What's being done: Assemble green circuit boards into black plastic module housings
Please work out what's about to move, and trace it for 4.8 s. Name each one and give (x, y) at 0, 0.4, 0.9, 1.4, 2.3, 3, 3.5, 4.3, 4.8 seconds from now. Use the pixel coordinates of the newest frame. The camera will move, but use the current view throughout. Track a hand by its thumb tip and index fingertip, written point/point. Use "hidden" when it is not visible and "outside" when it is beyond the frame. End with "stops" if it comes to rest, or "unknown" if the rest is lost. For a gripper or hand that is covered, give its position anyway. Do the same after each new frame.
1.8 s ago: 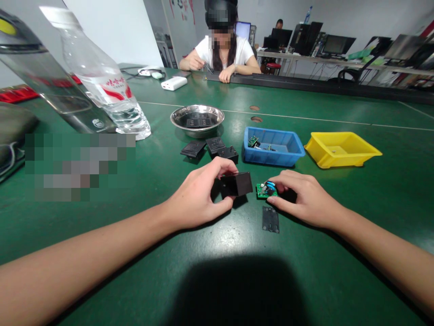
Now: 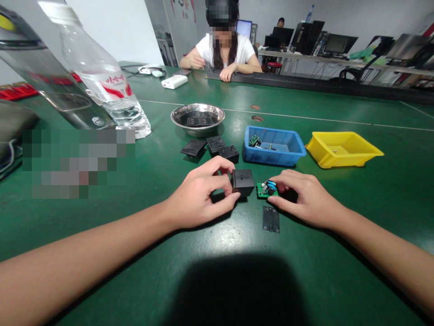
black plastic module housing: (242, 182) (241, 181) (236, 183) (238, 186) (236, 187) (232, 184) (228, 188) (237, 189) (237, 191)
left hand: (236, 192)/(230, 200) (237, 192)/(235, 195) (231, 194)/(240, 170) (236, 196)/(228, 198) (231, 193)/(245, 176) (232, 194)/(245, 172) (233, 194)/(240, 179) (232, 196)/(232, 187) (240, 202)/(241, 190)

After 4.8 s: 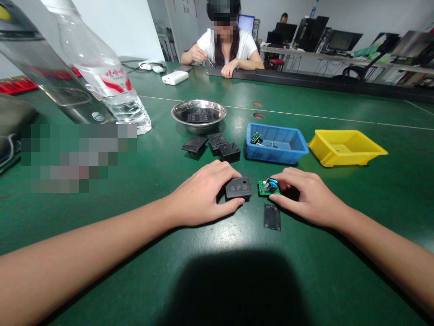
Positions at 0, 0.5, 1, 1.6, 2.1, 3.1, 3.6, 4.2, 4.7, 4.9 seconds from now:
left hand: (241, 200)/(241, 188) (234, 196)/(238, 180) (235, 198)/(238, 182) (230, 198)/(235, 178) (234, 196)/(243, 177) (245, 198)/(246, 174) (243, 196)/(241, 178) (241, 198)/(241, 182) (241, 203)/(240, 189) (239, 197)/(239, 181)

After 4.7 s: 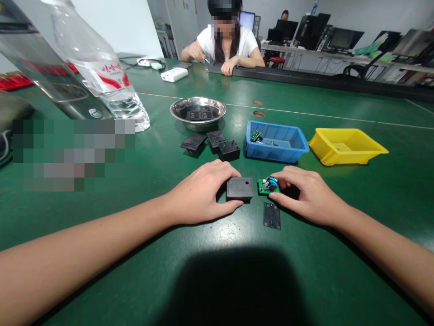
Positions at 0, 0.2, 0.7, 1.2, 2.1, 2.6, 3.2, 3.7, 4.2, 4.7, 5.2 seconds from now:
black plastic module housing: (240, 187) (237, 183) (235, 181) (239, 185) (239, 187) (236, 181) (234, 179) (233, 178) (233, 179) (234, 183) (241, 184)
left hand: (240, 201)/(240, 187) (238, 196)/(238, 179) (237, 193)/(236, 174) (237, 193)/(238, 177) (238, 198)/(244, 175) (236, 193)/(241, 167) (236, 192)/(239, 163) (236, 191)/(243, 161) (236, 191)/(244, 167) (238, 191)/(248, 167) (237, 192)/(232, 187)

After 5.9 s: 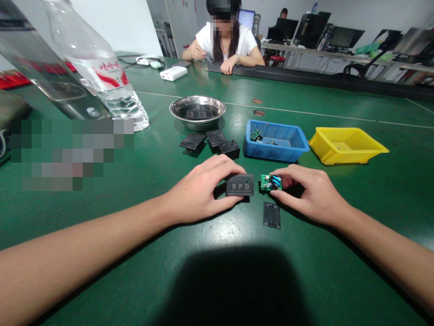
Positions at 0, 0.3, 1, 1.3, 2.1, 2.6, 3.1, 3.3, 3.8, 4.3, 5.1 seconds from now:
left hand: (242, 194)/(246, 180) (240, 194)/(246, 180) (240, 193)/(241, 180) (237, 194)/(240, 181) (239, 195)/(240, 178) (237, 196)/(241, 180) (236, 196)/(238, 183) stops

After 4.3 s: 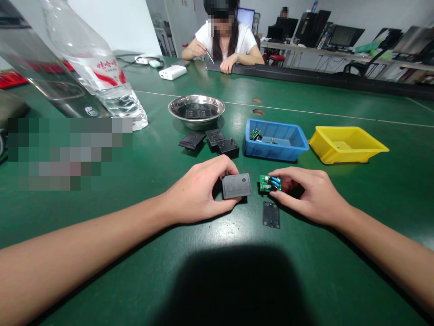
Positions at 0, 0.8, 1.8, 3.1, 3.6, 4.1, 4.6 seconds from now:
left hand: (238, 196)/(236, 183) (238, 196)/(235, 184) (237, 196)/(236, 183) (239, 195)/(245, 176) (235, 195)/(244, 177) (231, 194)/(241, 178) (228, 192)/(244, 169)

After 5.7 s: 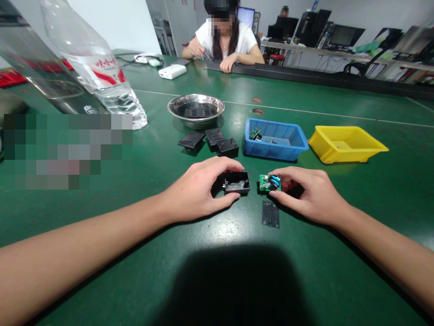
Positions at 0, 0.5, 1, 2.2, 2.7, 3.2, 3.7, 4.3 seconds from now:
left hand: (238, 192)/(242, 173) (238, 197)/(241, 178) stops
right hand: (272, 192)/(268, 179) (272, 192)/(268, 180) (272, 191)/(268, 181) (271, 191)/(269, 180) (272, 189)/(280, 194) (274, 184)/(272, 190) (276, 188)/(276, 186) (279, 177)/(276, 181)

